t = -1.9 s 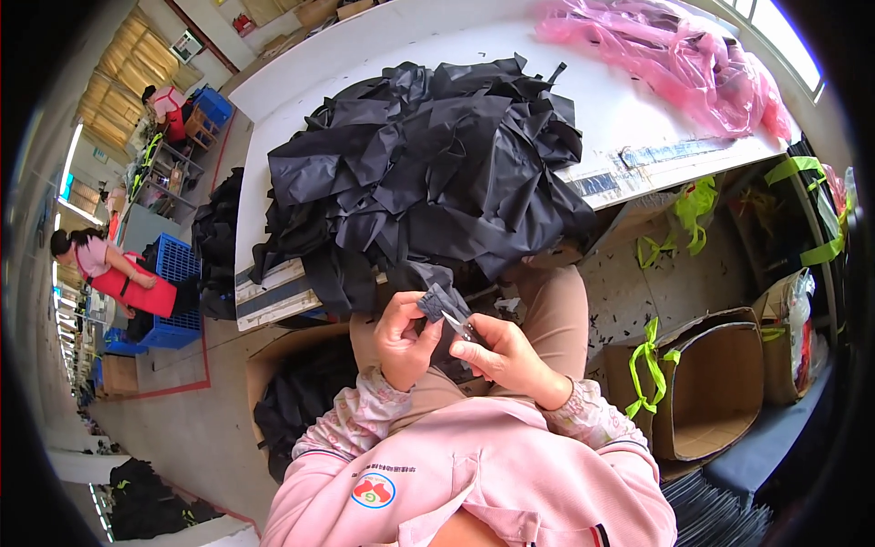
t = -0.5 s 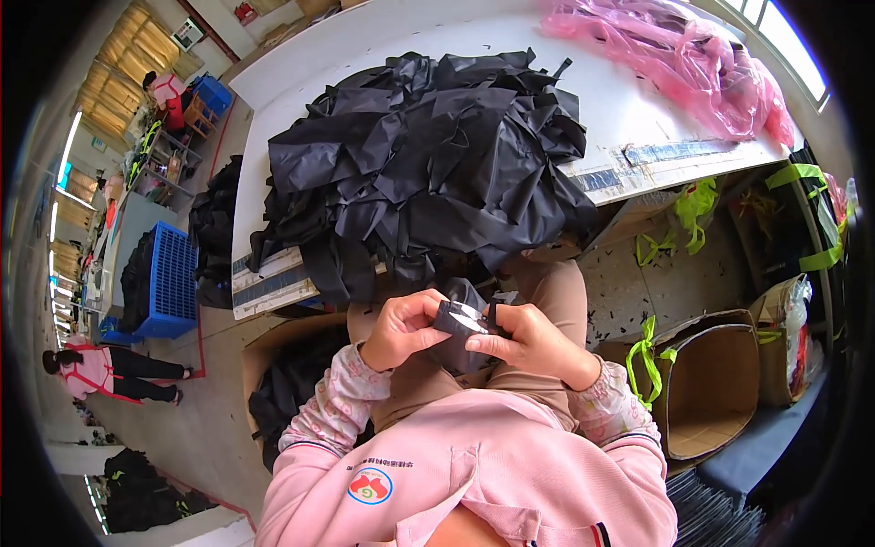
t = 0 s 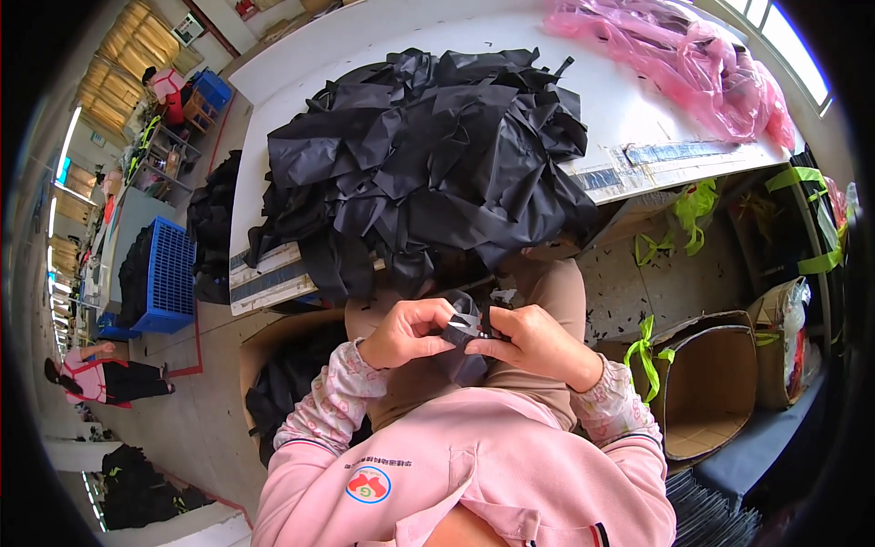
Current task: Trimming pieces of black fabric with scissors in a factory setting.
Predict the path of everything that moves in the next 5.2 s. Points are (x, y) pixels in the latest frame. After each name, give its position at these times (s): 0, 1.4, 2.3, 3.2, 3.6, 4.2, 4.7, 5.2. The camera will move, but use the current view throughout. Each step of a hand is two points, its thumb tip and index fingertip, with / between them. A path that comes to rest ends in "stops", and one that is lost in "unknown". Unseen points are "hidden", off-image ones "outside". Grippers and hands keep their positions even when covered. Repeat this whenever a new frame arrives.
small metal thread snips: (480, 330) (481, 367) (481, 325) (483, 327) (506, 312) (477, 328) (518, 264) (469, 333)
black fabric piece: (462, 339) (452, 381) (460, 325) (453, 332) (394, 360) hidden hidden hidden
black fabric piece: (328, 145) (328, 145) (328, 145) (328, 145) (328, 145) (328, 145) (406, 243) (414, 309)
left hand: (451, 348)/(456, 339) (443, 383)/(441, 379) (456, 322)/(462, 316) (456, 333)/(457, 323) (341, 400)/(336, 397) (293, 174)/(298, 179) (454, 319)/(459, 306) (447, 405)/(460, 386)
right hand: (472, 353)/(502, 339) (483, 387)/(497, 367) (471, 347)/(496, 329) (476, 346)/(503, 335) (498, 333)/(516, 317) (475, 347)/(486, 328) (506, 265)/(497, 268) (457, 348)/(452, 331)

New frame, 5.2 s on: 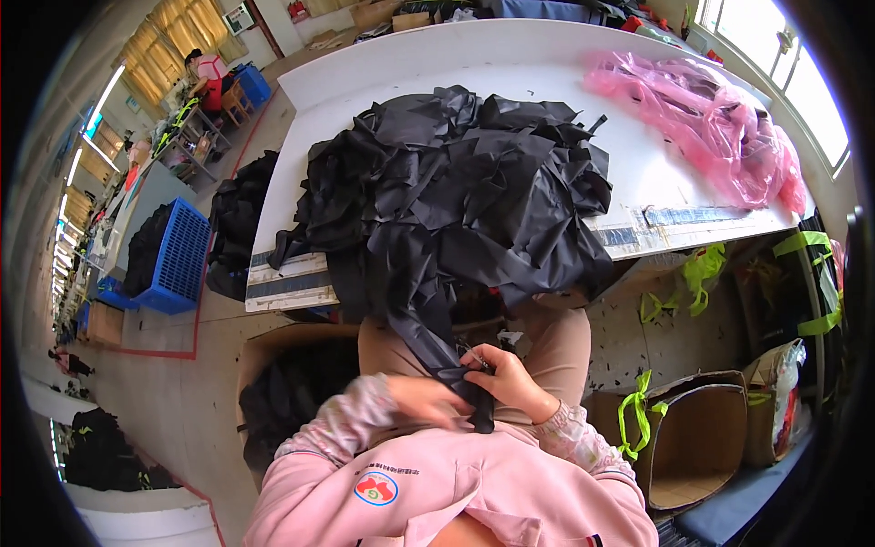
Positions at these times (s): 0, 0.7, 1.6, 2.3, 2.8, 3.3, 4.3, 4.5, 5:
small metal thread snips: (484, 365) (497, 364) (571, 345) (564, 337) (578, 332) (528, 346) (537, 343) (537, 345) (519, 342)
black fabric piece: (435, 335) (440, 336) (487, 335) (487, 336) (486, 358) (498, 338) (507, 352) (507, 356) (472, 364)
left hand: (453, 429)/(466, 414) (442, 310)/(432, 302) (463, 337)/(452, 318) (468, 353)/(450, 299) (480, 334)/(478, 313) (500, 346)/(499, 330) (502, 341)/(503, 337) (504, 351)/(506, 343) (479, 367)/(480, 355)
right hand: (470, 378)/(468, 361) (482, 376)/(490, 354) (532, 342)/(546, 322) (542, 332)/(554, 317) (557, 320)/(566, 310) (505, 334)/(511, 329) (516, 340)/(523, 341) (518, 339)/(525, 342) (491, 350)/(498, 348)

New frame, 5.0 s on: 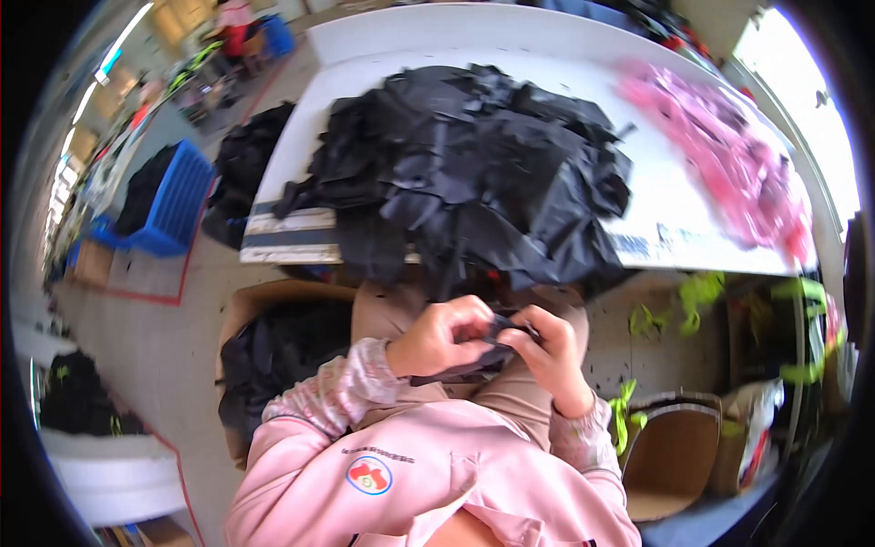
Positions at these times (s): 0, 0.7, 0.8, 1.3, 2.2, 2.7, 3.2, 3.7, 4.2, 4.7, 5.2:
small metal thread snips: (533, 334) (552, 314) (527, 320) (494, 340) (504, 345) (513, 338) (513, 350) (511, 356) (510, 373) (499, 383) (499, 384)
black fabric piece: (481, 349) (473, 324) (470, 323) (477, 317) (484, 328) (480, 339) (485, 350) (489, 357) (476, 378) (473, 392) (470, 396)
left hand: (490, 353)/(493, 341) (472, 332)/(476, 321) (469, 327)/(472, 315) (472, 330)/(473, 320) (477, 342)/(480, 332) (476, 342)/(479, 334) (476, 358)/(487, 349) (476, 371)/(486, 362) (465, 377)/(468, 376) (461, 390)/(464, 392) (460, 392)/(462, 392)
right hand: (505, 337)/(512, 336) (524, 320)/(536, 307) (515, 333)/(515, 327) (478, 351)/(489, 352) (484, 350)/(499, 353) (503, 349)/(512, 358) (504, 370)/(530, 361) (504, 374)/(526, 366) (506, 397)/(524, 380) (496, 403)/(513, 385) (498, 405)/(514, 387)

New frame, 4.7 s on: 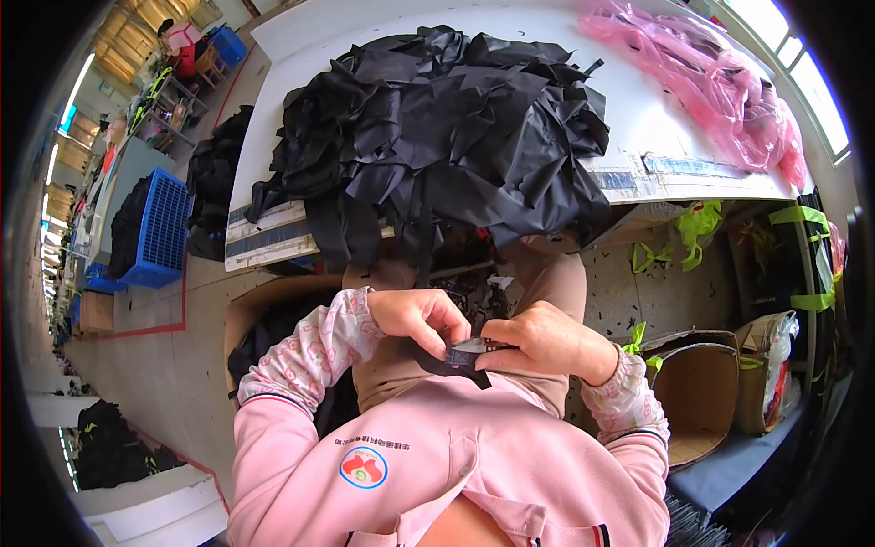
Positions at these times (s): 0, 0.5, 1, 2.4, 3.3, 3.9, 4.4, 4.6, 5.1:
small metal thread snips: (484, 346) (485, 346) (494, 313) (504, 291) (470, 271) (412, 168) (469, 142) (538, 167) (637, 211)
black fabric piece: (458, 360) (458, 364) (454, 311) (459, 306) hidden hidden hidden hidden hidden
black fabric piece: hidden hidden hidden hidden hidden (390, 188) (410, 161) (436, 187) (494, 213)
left hand: (445, 360)/(450, 361) (446, 361)/(448, 361) (454, 309)/(459, 303) (455, 307)/(455, 301) outside unknown
right hand: (483, 368)/(500, 346) (487, 369)/(502, 347) (483, 336)/(507, 319) (493, 307)/(517, 303) (459, 287)/(474, 277) (420, 173)/(422, 164) (447, 139)/(456, 135) (499, 158)/(505, 152) (599, 198)/(591, 187)

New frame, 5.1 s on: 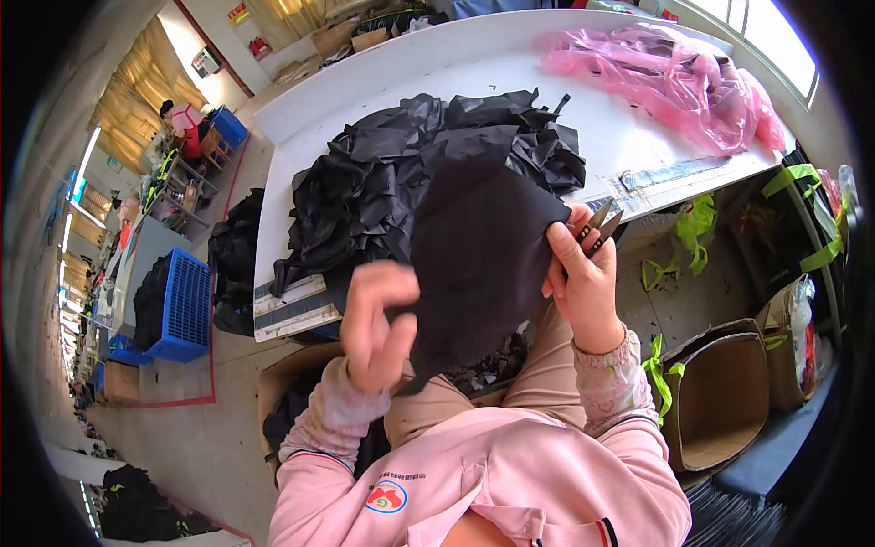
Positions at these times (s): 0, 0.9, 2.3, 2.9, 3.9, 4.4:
small metal thread snips: (596, 230) (692, 247) (537, 277) (566, 280) (506, 318) (505, 318)
black fabric piece: (476, 260) (563, 208) (457, 284) (471, 270) (461, 327) (460, 336)
left hand: (416, 319)/(410, 286) (479, 326)/(501, 349) (436, 316)/(436, 307) (455, 297)/(440, 281) (452, 323)/(454, 321) (450, 312)/(455, 316)
right hand: (559, 228)/(553, 220) (671, 221)/(653, 194) (493, 295)/(502, 260) (534, 272)/(539, 249) (481, 325)/(484, 311) (475, 329)/(482, 318)

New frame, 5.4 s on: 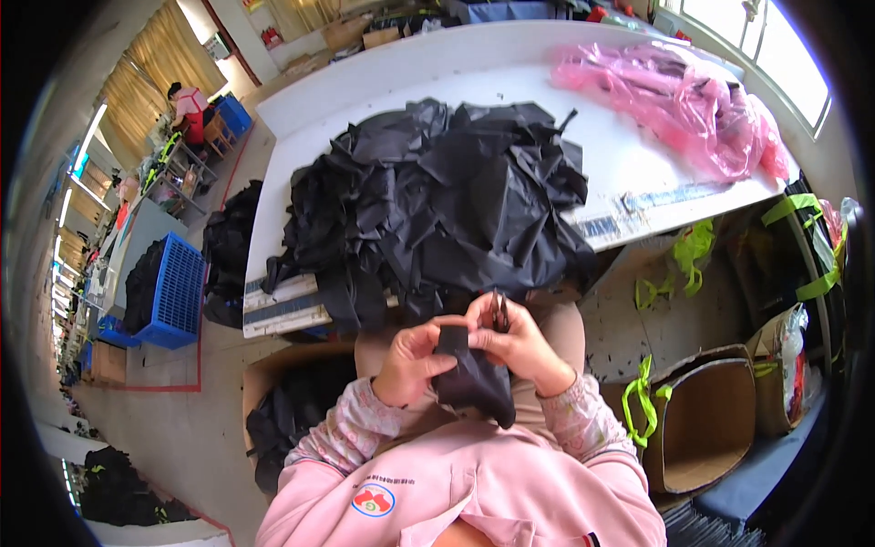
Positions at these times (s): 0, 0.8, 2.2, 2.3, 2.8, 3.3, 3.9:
small metal thread snips: (500, 313) (470, 336) (469, 348) (470, 347) (477, 349) (482, 351) (484, 359)
black fabric piece: (470, 375) (445, 300) (451, 318) (451, 319) (454, 324) (466, 368) (469, 372)
left hand: (455, 364)/(452, 354) (440, 328)/(436, 318) (454, 350)/(450, 340) (455, 350)/(450, 340) (453, 354)/(453, 345) (450, 366)/(453, 354) (458, 379)/(463, 370)
right hand: (467, 338)/(471, 327) (462, 352)/(465, 361) (455, 362)/(479, 360) (454, 360)/(479, 359) (459, 360)/(483, 362) (476, 374)/(501, 365) (480, 378)/(504, 366)

